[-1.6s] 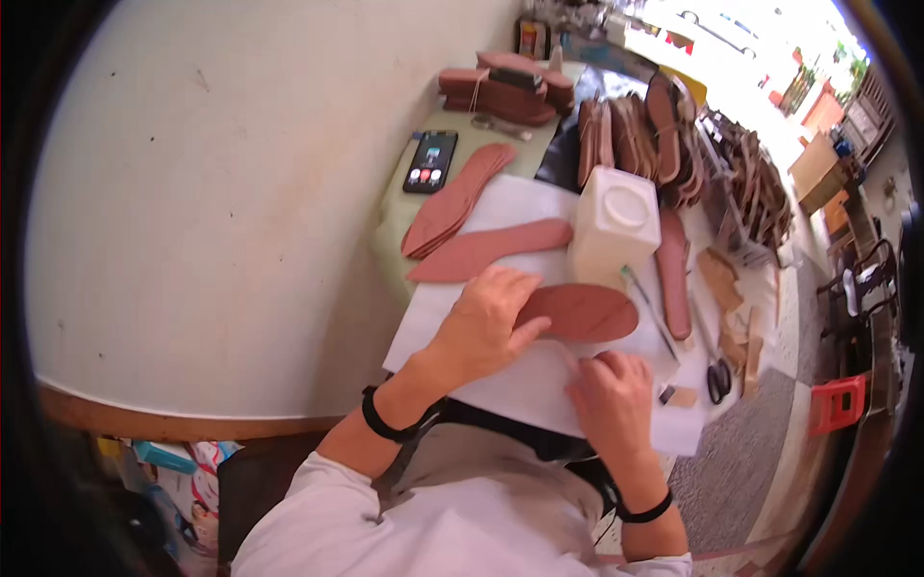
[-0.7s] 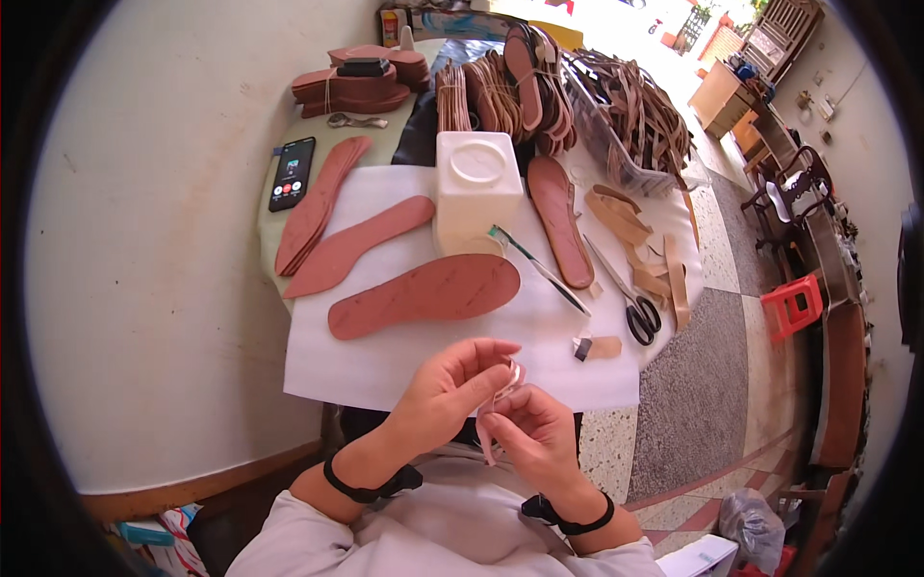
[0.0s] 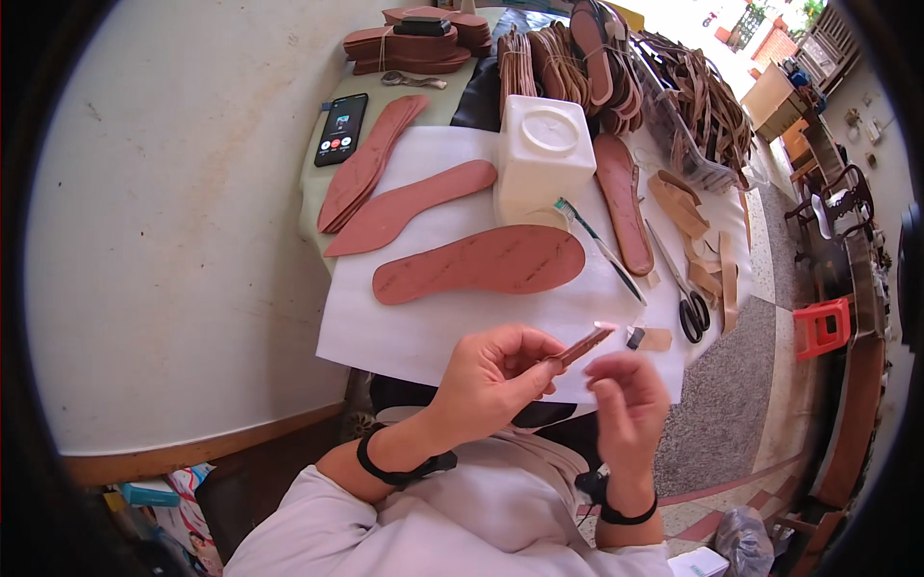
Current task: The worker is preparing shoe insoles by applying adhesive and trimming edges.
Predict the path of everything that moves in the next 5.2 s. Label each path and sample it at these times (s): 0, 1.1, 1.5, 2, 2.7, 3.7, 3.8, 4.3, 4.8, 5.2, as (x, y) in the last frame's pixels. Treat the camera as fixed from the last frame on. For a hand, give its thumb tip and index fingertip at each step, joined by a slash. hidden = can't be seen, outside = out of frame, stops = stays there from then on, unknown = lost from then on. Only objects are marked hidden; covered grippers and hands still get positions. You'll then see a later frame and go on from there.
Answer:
thin pinkish-brown edging strip: (569, 355) (596, 386) (588, 351) (581, 339) (574, 340) (576, 357) (575, 357) (576, 363) (570, 353) (563, 338)
black-handled scissors: (684, 294) (684, 294) (682, 290) (684, 292) (608, 423) (590, 405) (591, 405) (590, 411) (663, 389) (698, 294)
left hand: (554, 367)/(562, 354) (591, 380)/(587, 395) (578, 356)/(578, 358) (572, 341)/(569, 349) (574, 331)/(569, 346) (584, 348)/(564, 366) (583, 349)/(562, 368) (580, 354)/(567, 369) (581, 345)/(566, 360) (570, 337)/(563, 348)
right hand: (587, 384)/(596, 366) (607, 387)/(613, 379) (703, 321)/(706, 301) (699, 321)/(707, 298) (607, 488)/(608, 441) (583, 461)/(603, 430) (582, 461)/(602, 433) (576, 459)/(605, 438) (642, 423)/(668, 418) (694, 318)/(710, 306)

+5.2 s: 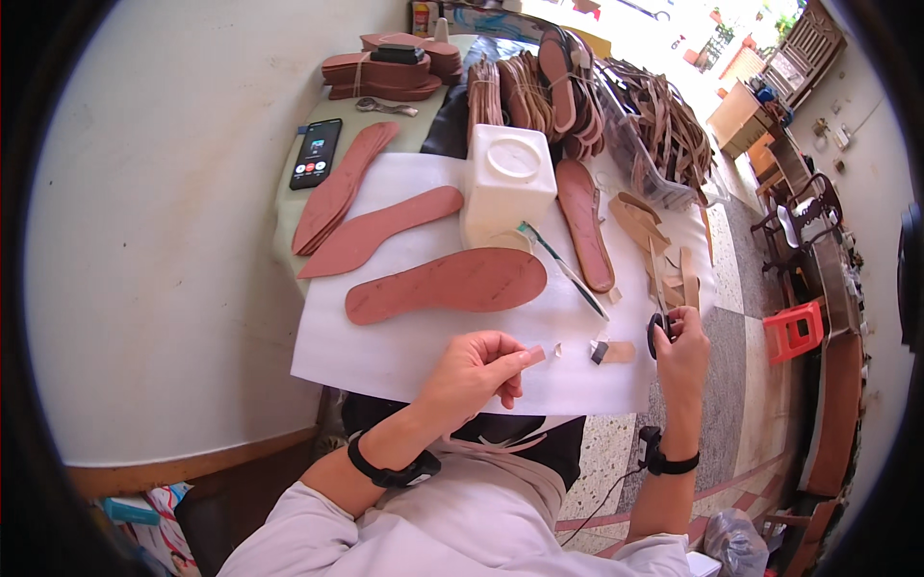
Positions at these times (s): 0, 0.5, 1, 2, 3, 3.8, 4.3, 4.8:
reddish-brown insole with printed markings: (448, 283) (448, 283) (448, 283) (448, 283) (447, 281) (446, 321) (445, 323) (454, 339)
thin pinkish-brown edging strip: (530, 356) (529, 396) (526, 387) (441, 427) (474, 447) stops
teal and white toothbrush: (564, 268) (564, 268) (564, 268) (564, 268) (565, 259) (561, 260) (545, 256) (555, 256)
left hand: (535, 353)/(529, 364) (530, 370)/(529, 364) (501, 370)/(497, 368) (363, 409)/(362, 407) (414, 294)/(413, 248) (385, 328)/(402, 297) (385, 334)/(399, 303) (398, 344)/(411, 317)
right hand: (658, 331)/(674, 319) (628, 357)/(631, 333) (520, 397)/(517, 373) (589, 470)/(599, 448) (591, 294)/(602, 289) (628, 282)/(620, 267) (600, 268)/(596, 256) (615, 277)/(609, 269)

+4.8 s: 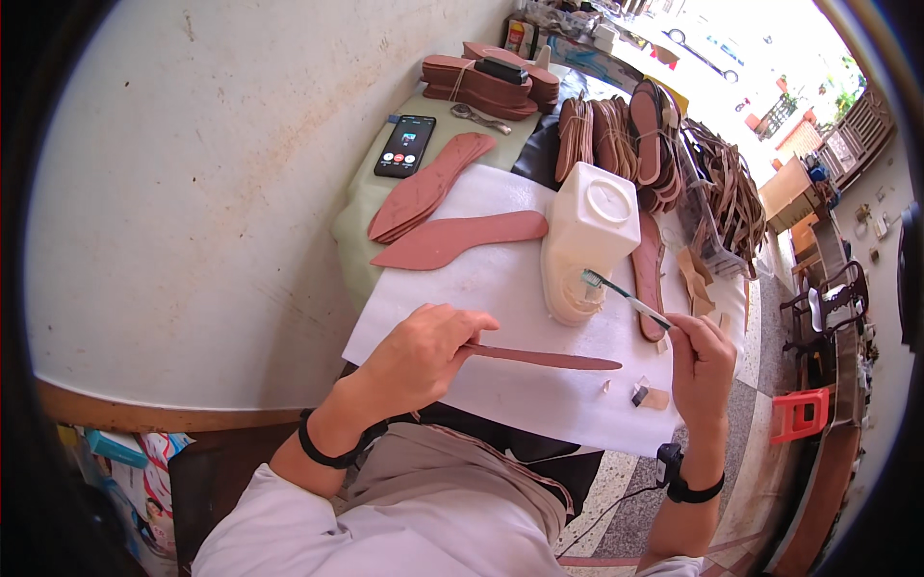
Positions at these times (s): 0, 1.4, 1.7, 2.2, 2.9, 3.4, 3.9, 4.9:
reddish-brown insole with printed markings: (523, 356) (531, 361) (535, 391) (538, 384) (539, 385) (540, 387) (542, 386) (547, 384)
teal and white toothbrush: (631, 299) (612, 386) (593, 395) (589, 399) (579, 397) (599, 388) (595, 391) (662, 388)
left hand: (468, 350)/(492, 327) (485, 364)/(484, 355) (501, 398)/(497, 388) (510, 393)/(504, 384) (511, 394)/(507, 385) (510, 395)/(507, 386) stops
right hand: (675, 328)/(672, 319) (651, 434)/(656, 417) (634, 442)/(639, 425) (627, 440)/(632, 424) (622, 437)/(624, 421) (637, 433)/(640, 417) (633, 435)/(637, 419) (685, 434)/(688, 421)

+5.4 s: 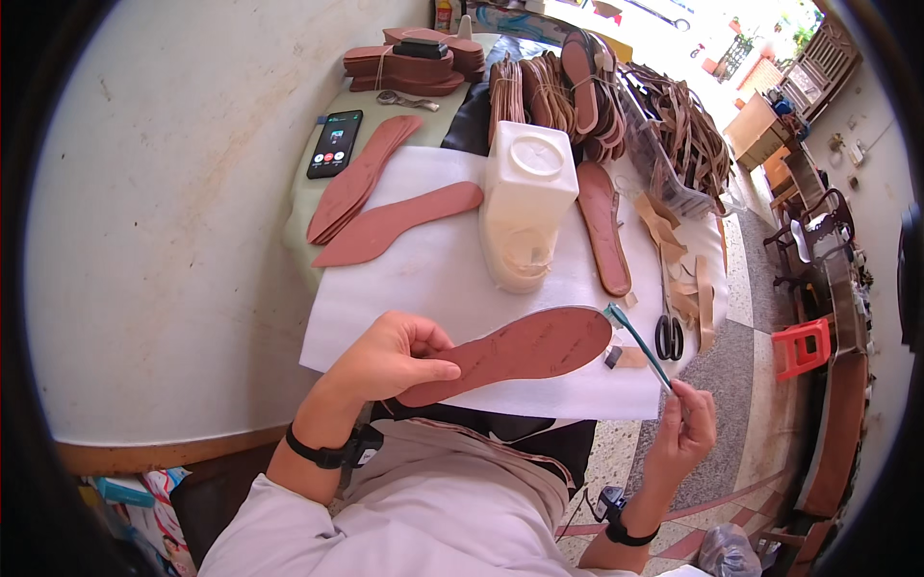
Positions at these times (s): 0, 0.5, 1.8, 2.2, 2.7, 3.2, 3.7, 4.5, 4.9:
reddish-brown insole with printed markings: (505, 353) (508, 344) (538, 347) (540, 353) (536, 350) (533, 346) (530, 340) stops
teal and white toothbrush: (642, 348) (640, 346) (646, 352) (649, 353) (659, 357) (644, 359) (620, 375) (580, 390) (608, 379)
left hand: (455, 370)/(454, 360) (458, 367)/(456, 356) (481, 382)/(482, 371) (479, 385)/(480, 375) (480, 383)/(479, 375) (477, 382)/(478, 371) (476, 375)/(477, 367) (485, 373)/(488, 362) (482, 372)/(484, 362)
right hand: (675, 398)/(676, 384) (661, 402)/(664, 391) (616, 416)/(633, 400) (641, 412)/(644, 384) (655, 413)/(659, 386) (640, 416)/(649, 391) (621, 428)/(629, 402) (596, 440)/(599, 417) (620, 431)/(626, 407)

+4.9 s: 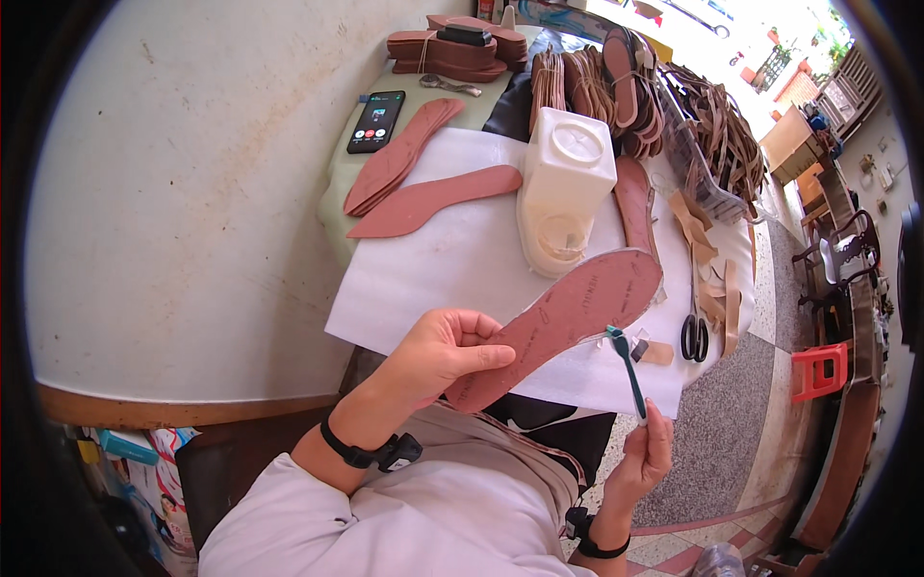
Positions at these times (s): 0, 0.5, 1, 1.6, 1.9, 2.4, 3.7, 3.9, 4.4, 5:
reddish-brown insole with printed markings: (557, 322) (553, 326) (555, 320) (561, 311) (560, 308) (558, 312) (563, 320) (563, 320) (551, 308) (506, 268)
teal and white toothbrush: (631, 374) (642, 371) (645, 364) (590, 383) (575, 391) (609, 377) (615, 380) (626, 378) (565, 414) (535, 417)
left hand: (509, 351)/(512, 342) (504, 355)/(507, 346) (503, 350)/(507, 341) (514, 342)/(516, 333) (515, 337)/(516, 328) (513, 343)/(516, 334) (520, 351)/(522, 339) (518, 351)/(521, 339) (505, 354)/(509, 340) (479, 324)/(479, 306)
right hand: (638, 427)/(647, 403) (646, 426)/(657, 399) (647, 424)/(655, 399) (613, 435)/(617, 412) (605, 435)/(607, 413) (628, 427)/(629, 404) (636, 429)/(639, 406) (640, 429)/(643, 406) (602, 447)/(601, 425) (581, 446)/(580, 425)

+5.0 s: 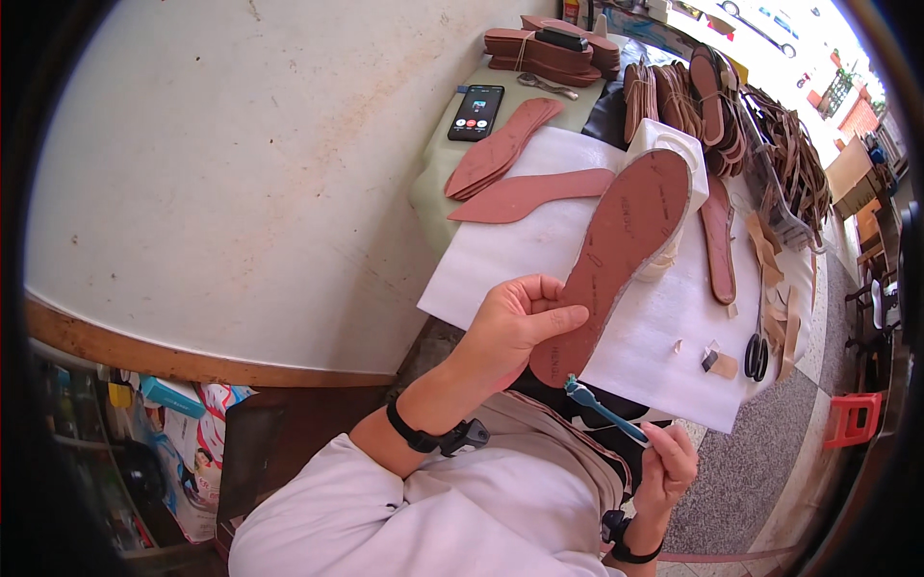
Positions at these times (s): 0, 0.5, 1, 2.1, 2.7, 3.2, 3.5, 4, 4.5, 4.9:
reddish-brown insole with printed markings: (609, 263) (605, 273) (553, 229) (516, 229) (517, 236) (528, 243) (533, 246) (539, 245) (624, 277) (636, 315)
teal and white toothbrush: (608, 413) (632, 404) (657, 379) (637, 350) (625, 361) (612, 371) (632, 381) (649, 374) (732, 382) (725, 392)
left hand: (579, 313)/(579, 296) (579, 317)/(579, 302) (551, 285)/(551, 267) (548, 274)/(539, 260) (553, 265)/(540, 254) (553, 273)/(546, 256) (556, 277)/(551, 262) (561, 281)/(553, 271) (569, 309)/(563, 303) (584, 315)/(598, 305)
right hand: (647, 446)/(648, 425) (665, 436)/(665, 417) (676, 431)/(678, 409) (658, 412)/(660, 386) (652, 419)/(656, 393) (648, 421)/(650, 397) (664, 427)/(668, 403) (679, 424)/(682, 400) (713, 445)/(728, 425) (708, 452)/(721, 431)

